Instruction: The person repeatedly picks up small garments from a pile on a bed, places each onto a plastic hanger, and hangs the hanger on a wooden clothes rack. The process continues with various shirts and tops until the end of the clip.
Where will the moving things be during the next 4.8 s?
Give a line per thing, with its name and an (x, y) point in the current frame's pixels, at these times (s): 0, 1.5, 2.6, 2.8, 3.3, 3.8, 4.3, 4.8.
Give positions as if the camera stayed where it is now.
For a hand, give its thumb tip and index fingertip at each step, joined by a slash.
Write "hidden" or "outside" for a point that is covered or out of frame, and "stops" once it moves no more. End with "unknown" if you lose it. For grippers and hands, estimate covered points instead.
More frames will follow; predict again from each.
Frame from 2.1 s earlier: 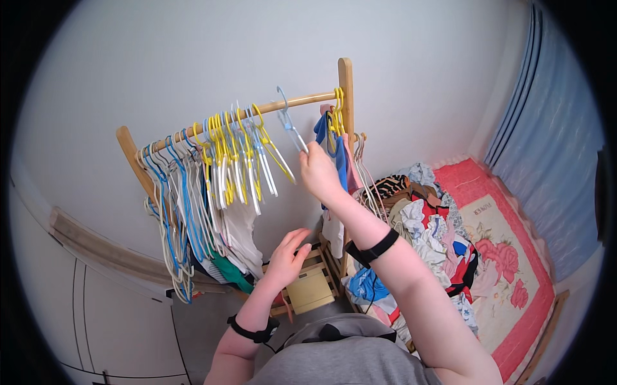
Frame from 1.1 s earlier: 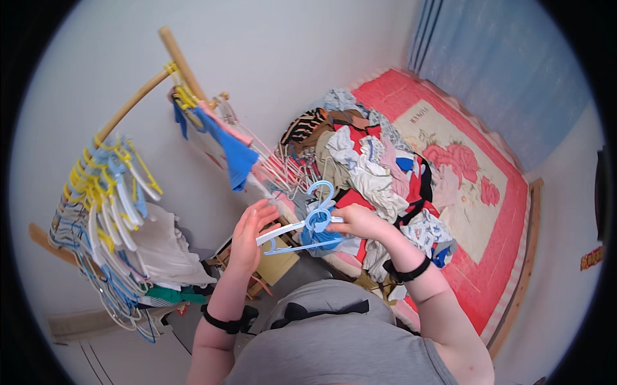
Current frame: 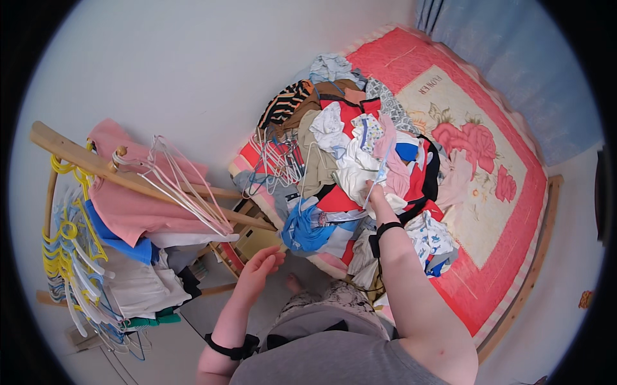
light blue plastic hanger with white arms: (382, 171) (221, 300) (217, 276) (223, 280) (222, 293) (191, 312) (186, 296) (175, 284)
white tank top with green trim: (356, 176) (225, 310) (210, 307) (201, 325) (191, 313) (204, 322) (203, 317) (203, 305)
left hand: (273, 256)/(278, 247) (213, 276)/(213, 263) (187, 291)/(192, 290) (172, 291)/(176, 283) (170, 288)/(170, 277) (175, 307)/(153, 304) (175, 304)/(169, 295) (160, 306)/(155, 298)
right hand: (366, 179)/(361, 181) (232, 291)/(229, 280) (226, 271)/(226, 265) (232, 279)/(234, 265) (242, 291)/(242, 282) (216, 296)/(217, 288) (224, 307)/(221, 302) (239, 300)/(241, 289)

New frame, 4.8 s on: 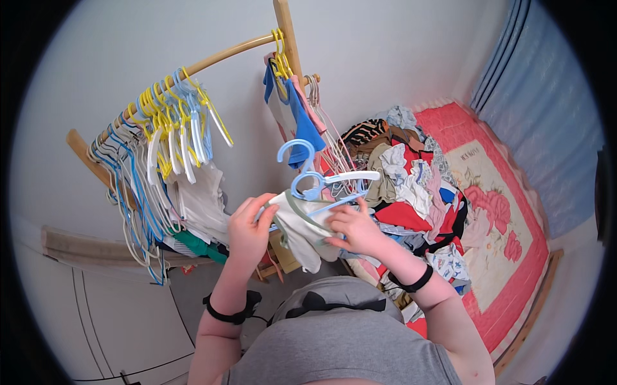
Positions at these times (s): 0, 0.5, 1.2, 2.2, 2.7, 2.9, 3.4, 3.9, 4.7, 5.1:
light blue plastic hanger with white arms: (310, 189) (302, 208) (303, 209) (257, 146) (264, 139) (258, 82) (271, 66) stops
white tank top with green trim: (303, 231) (321, 236) (298, 242) (229, 206) (240, 219) (190, 194) (217, 158) (204, 193) stops
yellow plastic hanger with white arms: (206, 102) (206, 102) (206, 102) (206, 102) (206, 102) (206, 102) (206, 102) (206, 102) (238, 79) (258, 73)
left hand: (274, 207)/(272, 197) (259, 222)/(259, 214) (266, 222)/(266, 211) (274, 218)/(266, 196) (272, 214)/(266, 193) (271, 214)/(267, 192) (266, 217)/(261, 196) (266, 220)/(261, 198) (269, 223)/(266, 202) (272, 212)/(266, 190)
right hand: (330, 242)/(337, 232) (352, 221)/(371, 216) (354, 210)/(358, 206) (312, 157)/(299, 153) (313, 155)/(304, 153) (295, 114)/(285, 105) (289, 93)/(283, 83) (245, 121)/(248, 94) (252, 115)/(257, 87) (280, 103)/(275, 76)

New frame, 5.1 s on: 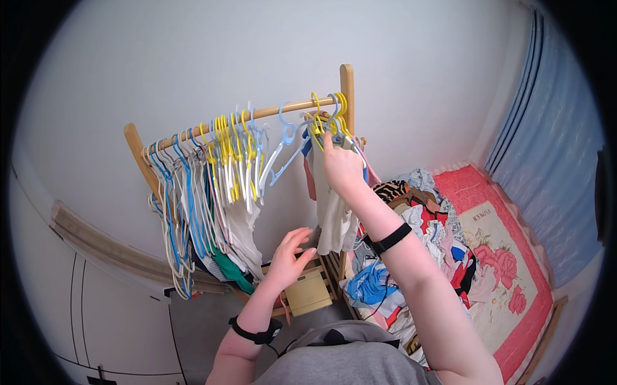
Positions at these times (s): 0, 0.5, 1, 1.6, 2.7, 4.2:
yellow plastic hanger with white arms: (319, 128) (322, 130) (326, 130) (348, 154) (421, 275) (493, 249)
light pink camisole: (446, 248) (446, 248) (446, 248) (446, 248) (446, 248) (466, 243)
left hand: (313, 251)/(310, 231) (303, 203)/(279, 188) (285, 168)/(289, 163) (302, 200)/(301, 198) (392, 275)/(389, 265) (400, 269)/(399, 269)
right hand: (332, 157)/(330, 133) (334, 157)/(332, 138) (340, 157)/(337, 139) (374, 182)/(373, 167) (423, 284)/(425, 284) (478, 244)/(474, 240)

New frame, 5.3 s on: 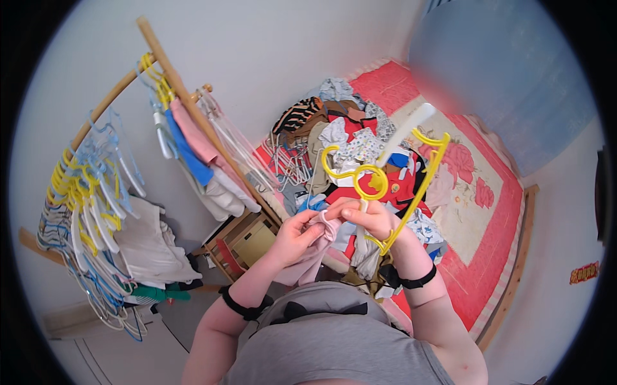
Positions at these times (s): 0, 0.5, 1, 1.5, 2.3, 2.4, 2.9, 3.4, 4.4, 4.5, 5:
yellow plastic hanger with white arms: (374, 185) (381, 197) (399, 193) (398, 189) (389, 189) (388, 192) (356, 208) (323, 211) (227, 210) (226, 209) (202, 227)
light pink camisole: (310, 250) (304, 234) (297, 242) (304, 245) (288, 236) (288, 235) (279, 238) (248, 235) (232, 256) (227, 247) (232, 242)
left hand: (322, 228)/(326, 218) (270, 231)/(271, 226) (281, 254)/(277, 242) (267, 264)/(262, 260) (232, 243)/(230, 243) (225, 240)/(225, 240) (208, 224)/(215, 220) (195, 221)/(205, 214) (208, 230)/(212, 218) (207, 230)/(209, 216) (180, 238)/(183, 229)
right hand: (344, 214)/(327, 219) (349, 217)/(330, 223) (363, 207)/(344, 209) (366, 199)/(349, 199) (363, 203)/(353, 204) (363, 205)/(353, 206) (349, 214)/(347, 217) (332, 218)/(330, 214) (254, 265)/(240, 256) (246, 266)/(236, 248) (283, 227)/(286, 218)

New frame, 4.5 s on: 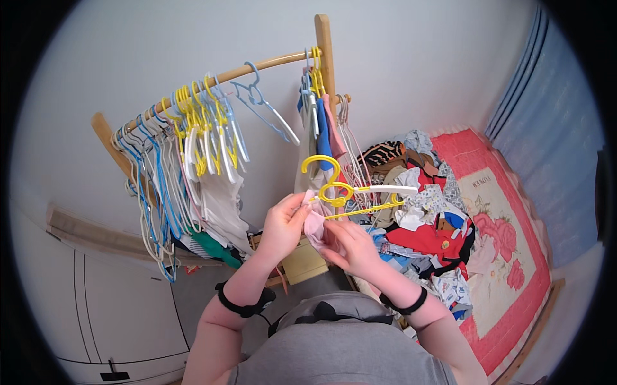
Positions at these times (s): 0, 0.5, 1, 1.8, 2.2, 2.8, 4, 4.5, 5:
yellow plastic hanger with white arms: (336, 195) (299, 205) (310, 210) (312, 171) (309, 158) (292, 144) (282, 88) stops
light pink camisole: (317, 229) (316, 230) (323, 239) (326, 227) (324, 216) (307, 214) (302, 188) stops
light blue plastic hanger with white arms: (255, 97) (255, 97) (255, 97) (255, 97) (257, 93) (242, 108) (320, 198) (435, 205) (428, 192)
left hand: (308, 207)/(314, 197) (276, 206)/(281, 200) (286, 208)/(292, 204) (267, 154)/(276, 152) (269, 141)/(278, 134) (280, 148)/(283, 150) (305, 214)/(306, 208) (384, 242)/(389, 215) (396, 221)/(397, 218)
right hand: (324, 253)/(325, 233) (361, 235)/(366, 227) (345, 225)/(343, 214) (349, 203)/(340, 193) (338, 197)/(328, 178) (318, 188)/(306, 164) (320, 234)/(333, 186) (407, 207)/(410, 193) (422, 204)/(414, 203)

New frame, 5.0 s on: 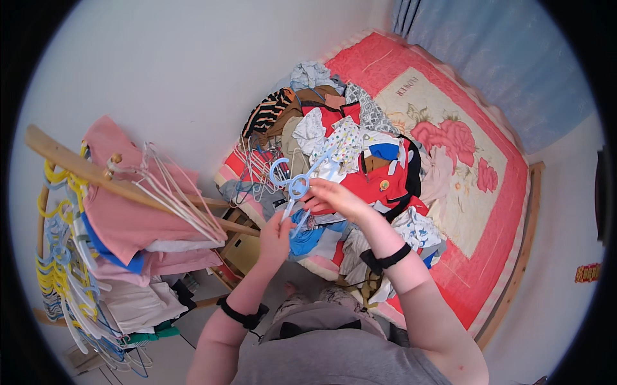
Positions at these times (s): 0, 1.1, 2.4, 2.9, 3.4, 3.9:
light blue plastic hanger with white arms: (299, 189) (313, 180) (300, 243) (289, 269) (298, 242) (281, 213)
left hand: (290, 221)/(292, 213) (300, 215)/(304, 213) (272, 247)/(281, 248) (265, 258)/(272, 262) (272, 243)/(276, 244) (264, 245)/(272, 240)
right hand: (312, 188)/(306, 185) (359, 134)/(359, 127) (322, 236)/(319, 226) (316, 256)/(316, 244) (314, 240)/(321, 234) (334, 168)/(339, 164)

